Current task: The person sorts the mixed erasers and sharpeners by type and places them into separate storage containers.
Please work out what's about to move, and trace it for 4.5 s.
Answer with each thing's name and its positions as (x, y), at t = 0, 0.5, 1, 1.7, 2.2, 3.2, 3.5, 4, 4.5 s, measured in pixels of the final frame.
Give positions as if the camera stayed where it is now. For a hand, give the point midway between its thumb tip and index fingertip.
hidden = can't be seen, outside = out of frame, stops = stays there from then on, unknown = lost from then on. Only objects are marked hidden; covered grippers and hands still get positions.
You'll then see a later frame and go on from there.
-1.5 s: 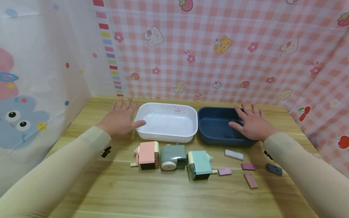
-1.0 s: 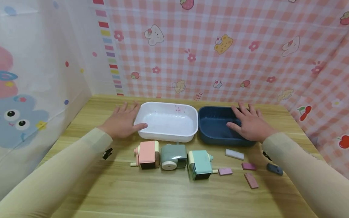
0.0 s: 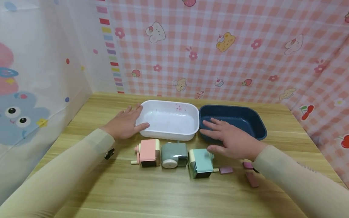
mint and cream pencil sharpener: (201, 163) (201, 163) (201, 163) (200, 163) (200, 162) (199, 147) (197, 137) (189, 123) (177, 114)
right hand: (201, 139) (197, 162) (198, 164) (196, 163) (195, 164) (196, 151) (193, 142) (185, 129) (173, 120)

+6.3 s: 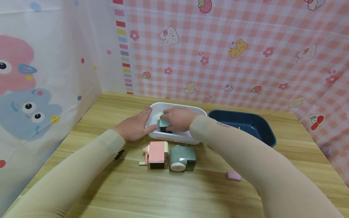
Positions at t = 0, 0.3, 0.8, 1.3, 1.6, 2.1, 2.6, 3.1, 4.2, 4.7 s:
mint and cream pencil sharpener: (165, 122) (163, 122) (158, 122) stops
right hand: (162, 123) (161, 124) (158, 123) (160, 122) (164, 122) (169, 124) (173, 130) (176, 140) (179, 159) (180, 160)

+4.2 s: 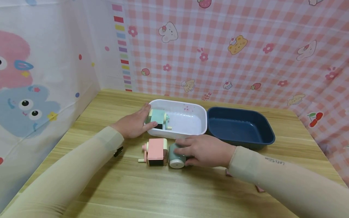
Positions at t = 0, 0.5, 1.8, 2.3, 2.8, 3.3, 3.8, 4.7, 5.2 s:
gray-green pencil sharpener: (181, 155) (180, 155) (181, 155) (180, 147) (181, 137) (183, 127) (181, 117) stops
right hand: (178, 156) (180, 158) (181, 159) (180, 153) (182, 142) (182, 132) (180, 122) (177, 120) (177, 121)

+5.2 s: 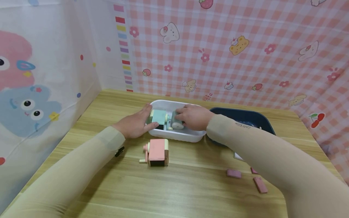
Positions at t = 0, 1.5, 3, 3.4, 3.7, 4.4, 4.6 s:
right hand: (178, 121) (178, 120) (168, 129) (160, 146) (160, 154) stops

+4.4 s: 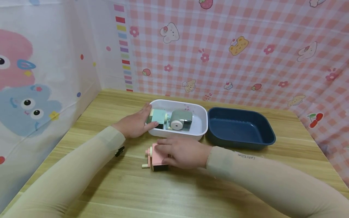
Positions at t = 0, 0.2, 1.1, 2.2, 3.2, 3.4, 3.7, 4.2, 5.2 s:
pink and cream pencil sharpener: (160, 157) (160, 157) (162, 160) (170, 157) (170, 159) (171, 157) (171, 153) (176, 138) (188, 121)
right hand: (159, 153) (158, 154) (159, 159) (166, 157) (168, 161) (167, 162) (169, 158) (173, 146) (185, 127)

